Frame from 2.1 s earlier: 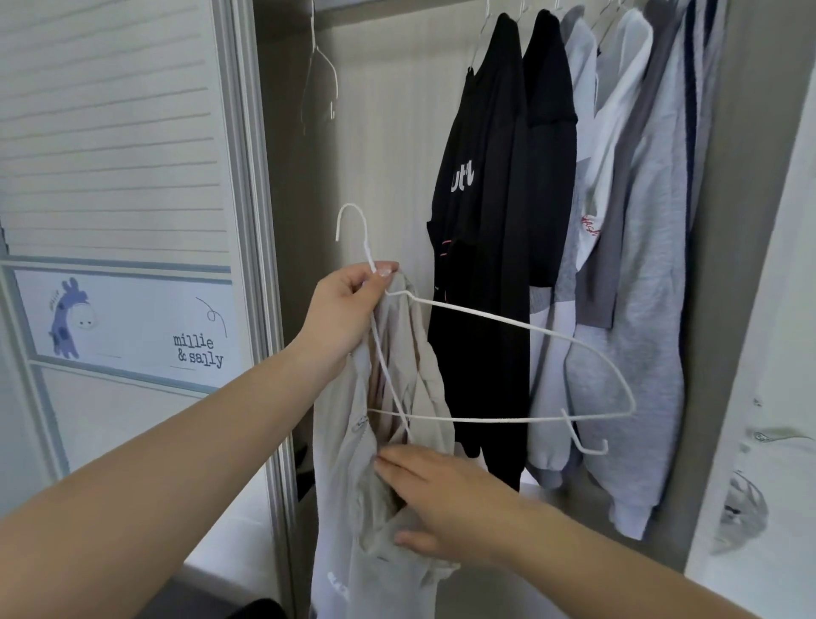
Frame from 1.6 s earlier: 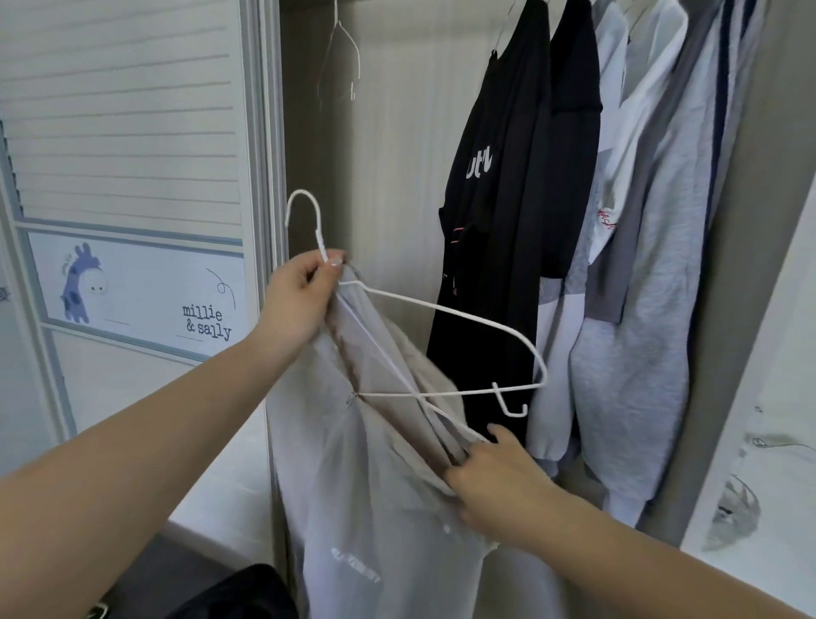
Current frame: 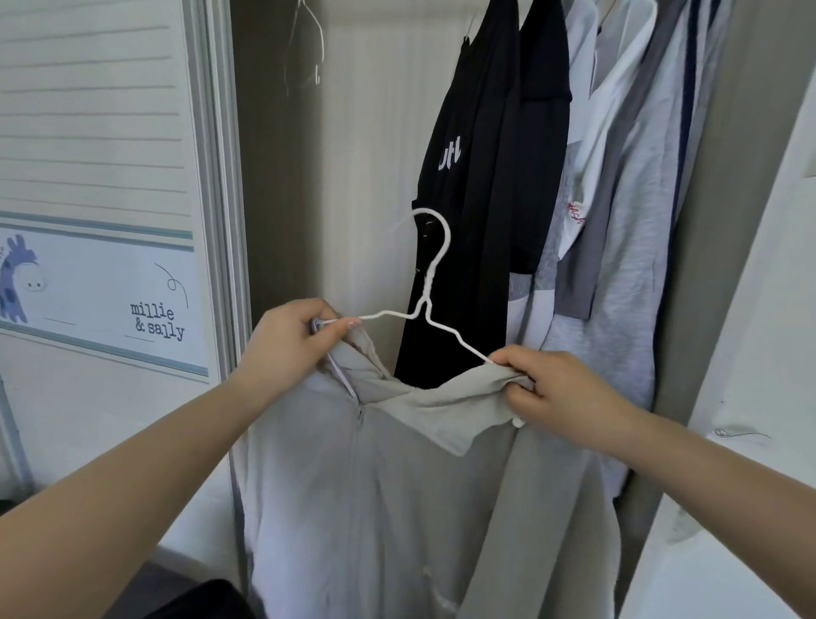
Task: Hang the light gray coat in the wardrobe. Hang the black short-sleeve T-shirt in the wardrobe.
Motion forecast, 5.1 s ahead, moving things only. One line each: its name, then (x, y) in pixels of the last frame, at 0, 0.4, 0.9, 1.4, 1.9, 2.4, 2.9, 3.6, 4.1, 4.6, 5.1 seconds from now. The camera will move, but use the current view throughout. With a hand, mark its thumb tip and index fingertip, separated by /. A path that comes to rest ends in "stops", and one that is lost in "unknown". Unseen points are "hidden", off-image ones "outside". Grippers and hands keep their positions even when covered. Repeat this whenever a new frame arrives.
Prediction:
light gray coat: (421, 498) (436, 490) (442, 461) (436, 403) (414, 267) (405, 135) (431, 132) (420, 179) (449, 216) (449, 216) hidden
white wire hanger: (423, 316) (410, 316) (415, 274) (420, 213) (417, 99) outside outside outside outside hidden hidden
left hand: (353, 321)/(341, 337) (366, 285)/(360, 258) (380, 268)/(387, 269) (403, 240)/(400, 204) (419, 138)/(436, 112) (397, 18)/(410, 2) (422, 64)/(429, 30) (419, 103)/(412, 73) (322, 237)/(305, 207) outside unknown
right hand: (509, 388)/(484, 378) (474, 355)/(458, 357) (474, 309)/(457, 308) (483, 232)/(470, 247) (424, 100)/(415, 123) outside (432, 8)/(430, 11) (433, 34)/(438, 5) (348, 226)/(339, 193) outside unknown

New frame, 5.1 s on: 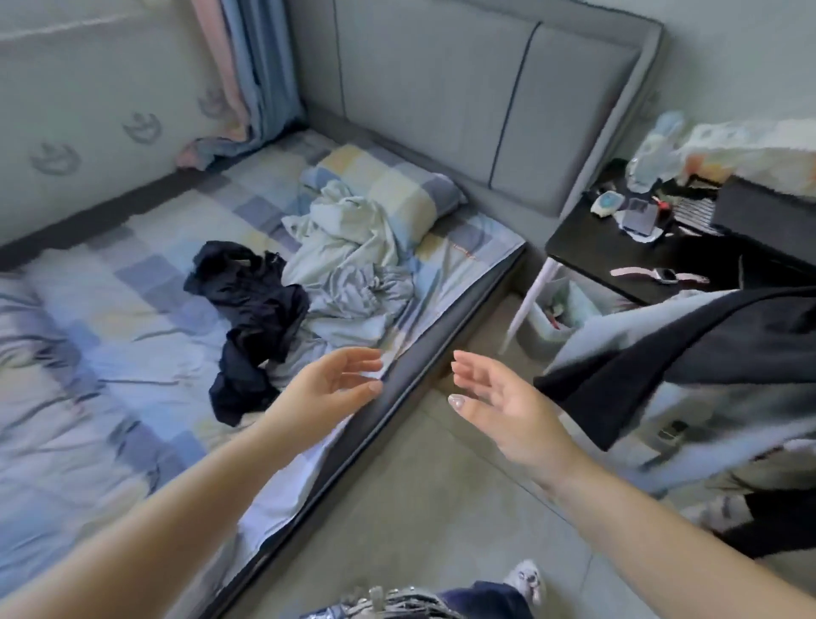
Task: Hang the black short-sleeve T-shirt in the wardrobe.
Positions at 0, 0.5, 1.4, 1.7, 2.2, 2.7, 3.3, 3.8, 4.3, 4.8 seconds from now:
black short-sleeve T-shirt: (255, 351) (255, 351) (255, 351) (255, 351) (257, 347) (233, 333) (282, 259) (435, 229) outside outside
left hand: (379, 386)/(383, 359) (120, 460)/(114, 439) (217, 336)/(213, 328) (232, 347)/(215, 343) (238, 359)/(239, 351) (182, 320)/(178, 308) (166, 208)/(164, 203) (371, 117)/(387, 101) outside outside
right hand: (445, 401)/(449, 357) (171, 396)/(168, 364) (253, 306)/(249, 296) (253, 332)/(254, 327) (242, 371)/(242, 358) (211, 298)/(206, 296) (225, 176)/(215, 157) (465, 120)/(487, 155) outside unknown

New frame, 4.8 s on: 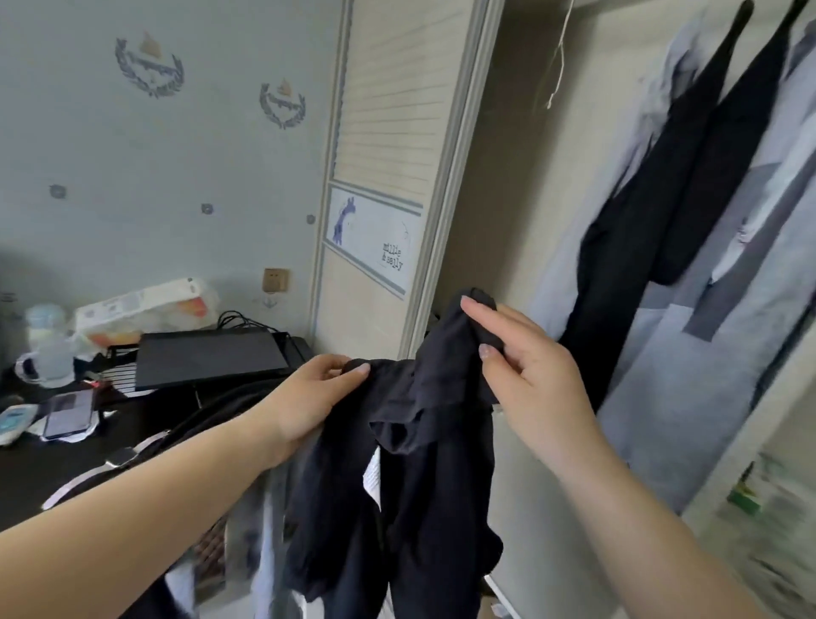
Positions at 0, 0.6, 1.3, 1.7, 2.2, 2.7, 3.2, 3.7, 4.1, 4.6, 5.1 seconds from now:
black short-sleeve T-shirt: (408, 479) (451, 393) (464, 352) (478, 328) (479, 311) (469, 291) (454, 247) (476, 201) (499, 174) (504, 164) (488, 194)
white wire hanger: (556, 61) (556, 61) (556, 61) (556, 61) (556, 61) (556, 61) (556, 61) (556, 61) (553, 72) (564, 61) (588, 56)
left hand: (370, 362)/(371, 375) (470, 298)/(479, 299) (471, 282)/(473, 282) (515, 271)/(526, 237) (514, 233)/(523, 239) (503, 223)/(491, 225) (466, 182)/(462, 192) (489, 146)/(483, 163) (514, 120)/(506, 136) (511, 122)/(508, 133) (501, 153)/(499, 160)
right hand: (481, 346)/(457, 296) (494, 304)/(481, 279) (503, 310)/(492, 297) (512, 255)/(512, 235) (510, 257)/(514, 253) (513, 233)/(505, 235) (478, 212)/(474, 216) (521, 135)/(520, 137) (557, 67)/(564, 76) (556, 58)/(540, 72) (582, 58)/(563, 83)

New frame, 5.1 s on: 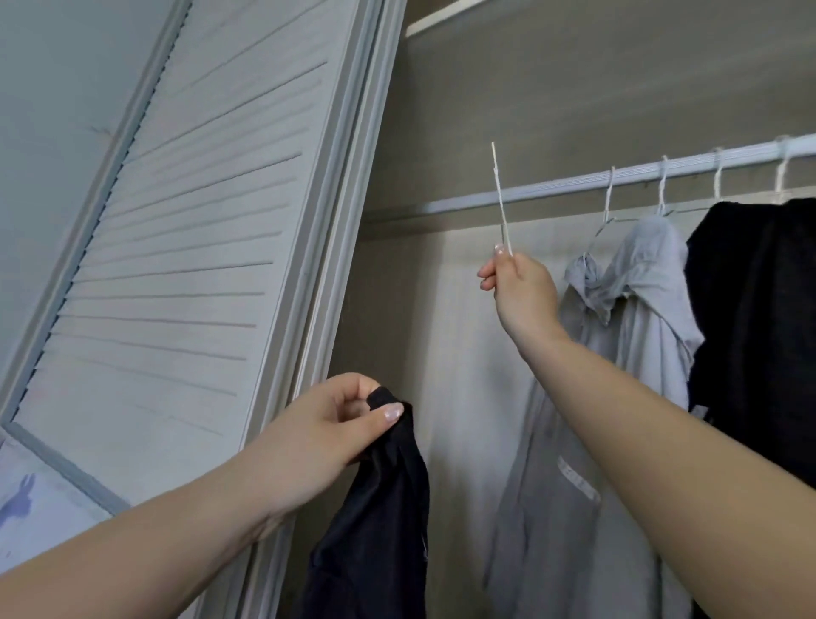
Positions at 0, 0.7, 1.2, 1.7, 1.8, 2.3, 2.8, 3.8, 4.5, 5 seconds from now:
black short-sleeve T-shirt: (376, 523) outside outside hidden hidden hidden hidden hidden hidden hidden
white wire hanger: (506, 243) (495, 461) outside outside outside outside (422, 614) outside outside outside
left hand: (398, 406)/(393, 421) outside outside outside outside outside outside outside outside outside
right hand: (502, 243)/(480, 276) (716, 353)/(699, 408) outside outside outside outside outside unknown

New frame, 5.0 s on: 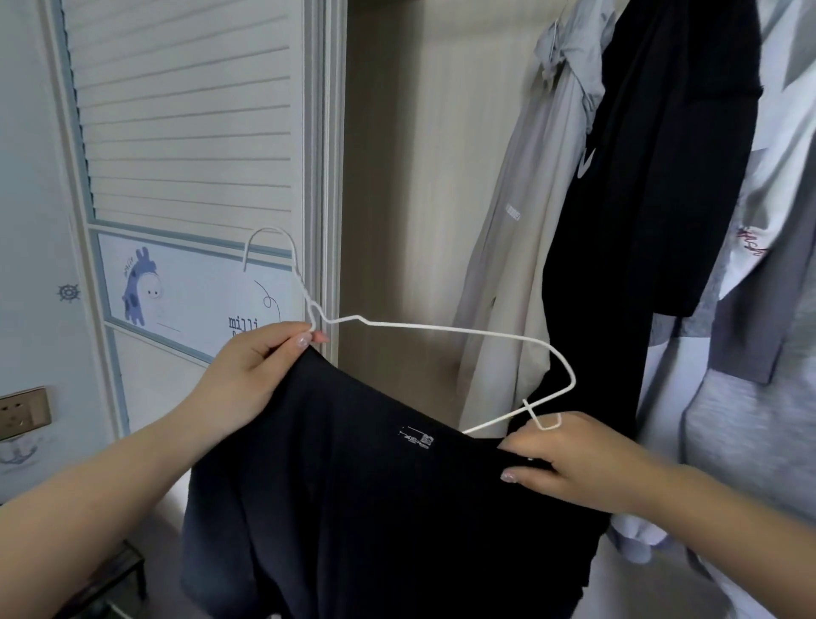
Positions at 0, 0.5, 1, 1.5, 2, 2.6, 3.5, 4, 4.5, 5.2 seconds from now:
black short-sleeve T-shirt: (383, 510) (409, 544) (423, 513) (426, 510) (475, 451) (465, 217) (494, 142) (525, 145) (549, 119) (549, 119)
white wire hanger: (363, 342) (407, 388) (475, 345) (444, 325) (460, 268) (485, 56) outside outside stops
gray jacket with navy stripes: (765, 421) (765, 421) (765, 421) (765, 421) (765, 421) (765, 421) (765, 421) (765, 421) outside (779, 147)
lavender and gray top: (676, 351) (676, 351) (676, 351) (676, 351) (676, 351) (676, 351) (676, 351) (676, 351) (676, 351) (742, 11)
left hand: (307, 333)/(333, 341) (385, 391)/(392, 394) (342, 354)/(353, 349) (326, 339)/(350, 333) (384, 312)/(393, 276) (496, 115)/(490, 84) (507, 67)/(530, 50) (569, 12)/outside outside (729, 123)/(781, 34)
right hand: (497, 471)/(502, 465) (481, 431)/(507, 422) (540, 425)/(552, 419) (527, 438)/(496, 396) (524, 346)/(511, 338) (479, 90)/(474, 95) (508, 10)/(505, 22) outside outside (803, 35)/outside

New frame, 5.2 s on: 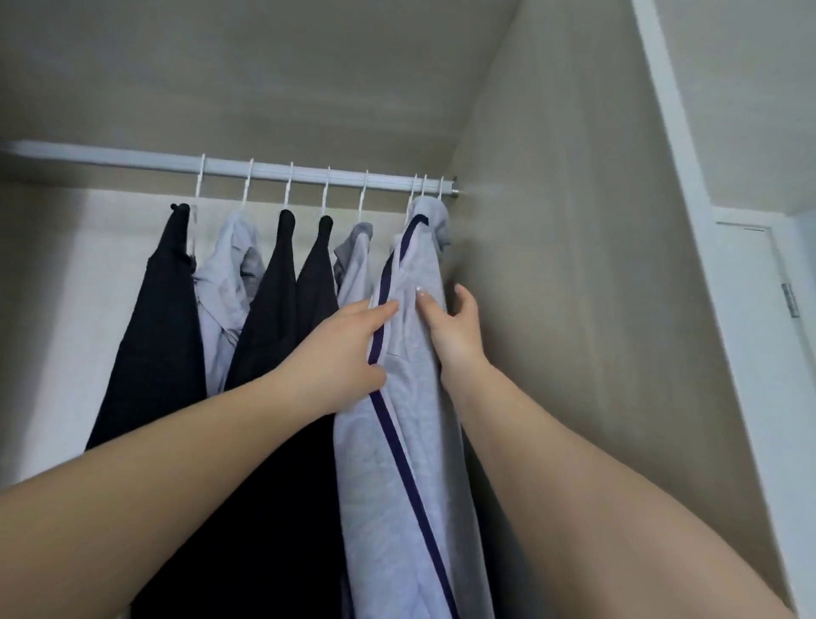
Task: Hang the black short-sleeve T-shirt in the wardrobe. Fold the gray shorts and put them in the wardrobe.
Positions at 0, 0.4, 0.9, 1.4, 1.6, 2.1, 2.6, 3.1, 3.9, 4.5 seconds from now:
light gray coat: (227, 300) (157, 251) outside outside outside outside outside hidden hidden hidden
black short-sleeve T-shirt: (153, 351) (88, 306) outside outside outside outside outside outside hidden hidden
white wire hanger: (195, 207) (194, 193) (176, 184) (46, 167) (28, 170) (11, 173) (48, 183) hidden hidden hidden
gray jacket with navy stripes: (408, 434) (318, 385) (143, 392) (11, 393) (3, 393) (42, 447) (94, 527) outside hidden hidden
black sweatshirt with white lettering: (268, 338) (184, 274) outside outside outside outside outside hidden hidden hidden
plain black top: (316, 287) (248, 236) (37, 215) outside outside outside outside hidden hidden hidden
left hand: (379, 362)/(397, 288) (246, 345)/(274, 268) (19, 349)/(69, 261) outside outside outside outside unknown
right hand: (415, 290)/(447, 284) (312, 299)/(356, 298) (142, 295)/(207, 286) outside/(87, 280) outside/(84, 284) (31, 376)/(76, 341) (20, 527)/(95, 437) unknown

